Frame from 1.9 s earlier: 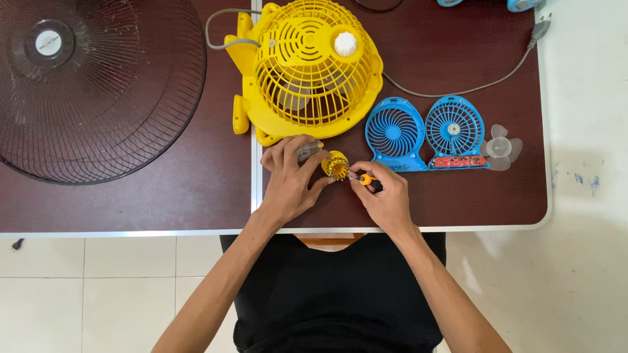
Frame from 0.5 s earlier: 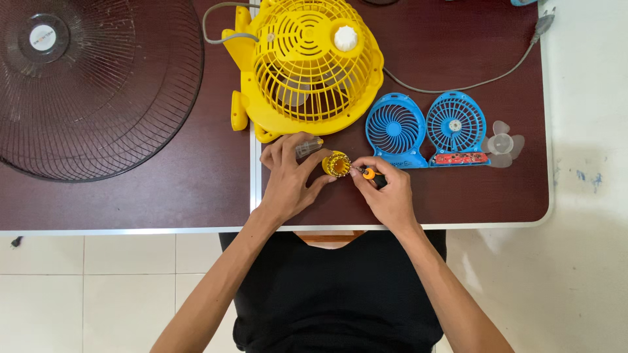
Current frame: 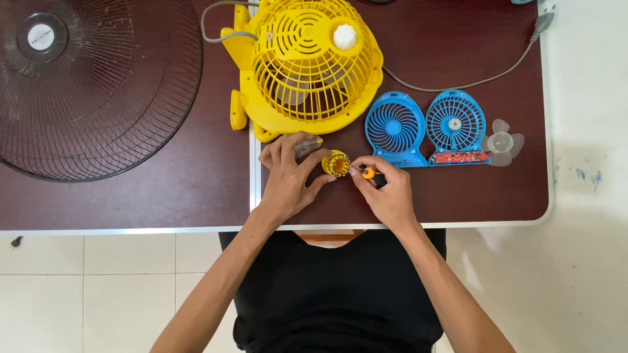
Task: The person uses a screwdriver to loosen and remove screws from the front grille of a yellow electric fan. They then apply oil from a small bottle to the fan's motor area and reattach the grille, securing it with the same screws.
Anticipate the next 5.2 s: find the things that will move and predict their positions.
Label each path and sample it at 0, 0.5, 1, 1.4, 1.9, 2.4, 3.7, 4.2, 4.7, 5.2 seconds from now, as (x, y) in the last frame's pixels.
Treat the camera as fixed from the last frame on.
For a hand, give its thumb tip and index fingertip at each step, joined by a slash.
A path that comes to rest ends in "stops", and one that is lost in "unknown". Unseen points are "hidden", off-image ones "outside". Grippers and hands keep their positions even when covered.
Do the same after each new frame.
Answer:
orange and black screwdriver: (372, 175) (371, 175) (377, 172) (380, 170) (392, 164) (394, 164) (369, 170) (378, 166) stops
left hand: (335, 181)/(329, 156) (333, 180)/(330, 155) (330, 174)/(332, 159) (326, 169)/(334, 165) (317, 153)/(307, 129) (328, 162)/(321, 138) (334, 154)/(337, 145) (318, 171)/(330, 157) stops
right hand: (353, 173)/(353, 166) (352, 172)/(352, 165) (359, 165)/(357, 157) (363, 161)/(359, 153) (375, 158)/(370, 151) (375, 158)/(370, 152) (357, 173)/(355, 152) (364, 168)/(362, 149) (365, 166)/(363, 148) (363, 162)/(362, 145)

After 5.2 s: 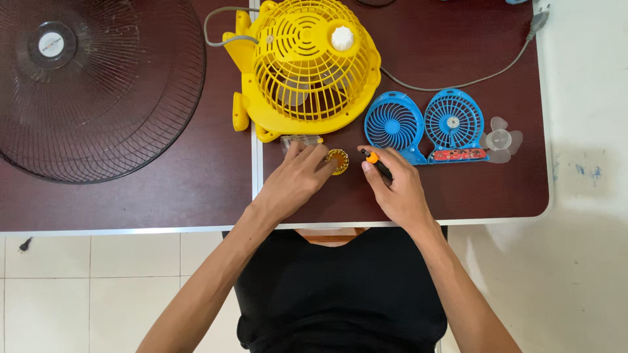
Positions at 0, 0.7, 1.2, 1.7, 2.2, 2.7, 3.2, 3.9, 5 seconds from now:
orange and black screwdriver: (378, 163) (376, 162) (377, 165) (381, 165) (384, 166) (403, 133) (387, 105) (354, 107) hidden
small metal screwdriver bit: hidden (345, 145) (354, 151) (358, 150) (357, 155) (361, 136) (349, 115) hidden hidden
left hand: (322, 174)/(334, 157) (339, 143)/(333, 116) (350, 151)/(346, 125) (351, 150)/(349, 144) (353, 156)/(352, 149) (321, 134)/(324, 107) (320, 114)/(311, 64) (327, 115)/(314, 68) (328, 116)/(314, 68)
right hand: (363, 164)/(362, 147) (366, 162)/(358, 142) (368, 168)/(361, 149) (373, 167)/(369, 152) (372, 169)/(371, 155) (402, 133)/(412, 122) (378, 106)/(388, 91) (347, 118)/(349, 98) (343, 107)/(343, 83)

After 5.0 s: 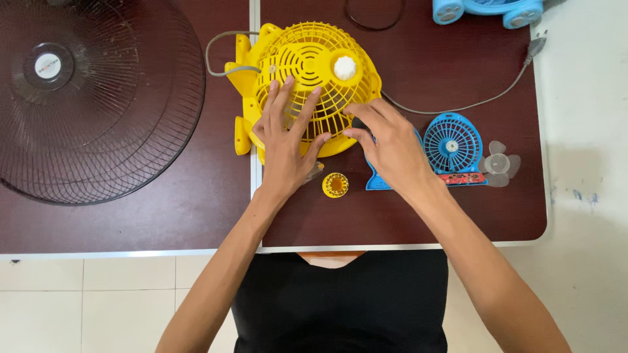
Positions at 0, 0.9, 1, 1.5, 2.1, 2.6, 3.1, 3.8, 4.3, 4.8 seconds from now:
right hand: (347, 132)/(347, 109) (355, 132)/(335, 112) (371, 133)/(340, 116) (363, 129)/(343, 115) (356, 127)/(343, 115) (357, 127)/(341, 115) (360, 125)/(351, 113) (367, 126)/(358, 117) (353, 133)/(356, 116) (352, 137)/(358, 119)

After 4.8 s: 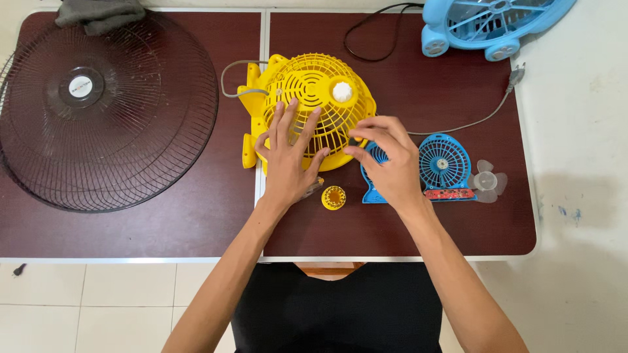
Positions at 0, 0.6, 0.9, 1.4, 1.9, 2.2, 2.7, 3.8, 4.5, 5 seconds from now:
orange and black screwdriver: (354, 141) (357, 135) (358, 139) (355, 138) (356, 140) (356, 135) (358, 135) (360, 133) stops
right hand: (348, 151)/(353, 135) (353, 142)/(355, 127) (351, 141)/(356, 130) (351, 143)/(354, 131) (351, 140)/(354, 131) (350, 141)/(351, 126) (351, 141)/(351, 124) (354, 139)/(354, 122) stops

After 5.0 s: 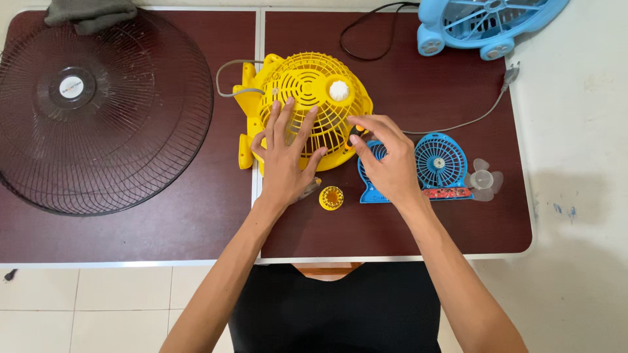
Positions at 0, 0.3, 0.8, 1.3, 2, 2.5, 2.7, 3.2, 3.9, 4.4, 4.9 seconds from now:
orange and black screwdriver: (357, 131) (353, 137) (355, 134) (357, 133) (401, 131) (381, 159) (376, 164) (365, 174) hidden hidden hidden
clear plastic cap with yellow tip: (311, 186) (311, 186) (311, 186) (311, 186) (311, 186) (311, 186) (311, 189) (318, 177) (329, 193) (334, 190) (346, 189)
left hand: (325, 152)/(315, 112) (324, 153)/(316, 112) (325, 152)/(315, 113) (324, 153)/(316, 113) (264, 136)/(238, 100) (303, 178)/(299, 150) (313, 200)/(314, 178) (320, 185)/(312, 167) (327, 204)/(329, 183) (330, 201)/(332, 180) (322, 188)/(321, 163)
right hand: (353, 139)/(351, 119) (347, 144)/(346, 128) (351, 143)/(348, 123) (352, 138)/(350, 121) (406, 119)/(390, 110) (366, 165)/(351, 144) (350, 209)/(338, 176) (343, 216)/(342, 181) (344, 210)/(342, 177) (334, 212)/(337, 176) (340, 209)/(344, 177)

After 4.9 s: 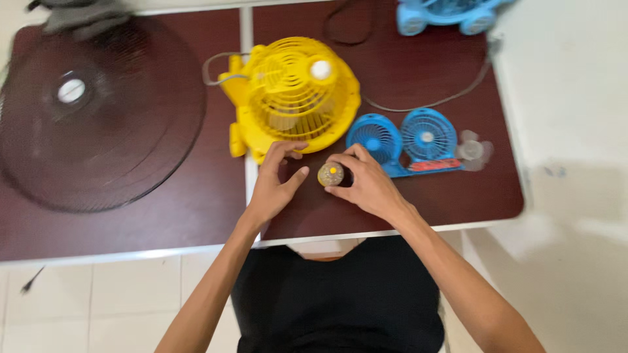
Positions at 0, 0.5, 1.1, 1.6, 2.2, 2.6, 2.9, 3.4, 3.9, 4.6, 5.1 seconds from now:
yellow electric fan: (296, 98) (296, 98) (296, 98) (296, 98) (300, 101) (302, 102) (302, 99) (302, 106) (305, 109) (302, 69) (303, 71)
orange and black screwdriver: hidden hidden hidden (551, 173) (375, 120) (357, 120) (360, 124) (364, 133) (367, 114) (371, 85) (372, 80)
yellow screwdriver bit holder: (328, 177) (445, 174) (489, 179) (506, 177) (489, 183) stops
clear plastic cap with yellow tip: (332, 173) (458, 171) (503, 175) (531, 172) (510, 178) stops
left hand: (307, 172)/(304, 147) (424, 171)/(436, 147) (462, 173)/(485, 156) (441, 152)/(461, 133) (268, 121)/(257, 83) (253, 102)/(241, 72) (253, 108)/(253, 93) (245, 77)/(247, 68) (283, 96)/(257, 65) (287, 98)/(242, 73) (247, 88)/(246, 82)
right hand: (326, 191)/(328, 160) (440, 186)/(459, 160) (484, 187)/(509, 173) (512, 166)/(549, 132) (346, 131)/(359, 88) (325, 138)/(354, 81) (337, 121)/(357, 78) (343, 123)/(365, 105) (319, 134)/(350, 105) (339, 106)/(356, 39) (342, 102)/(353, 36)

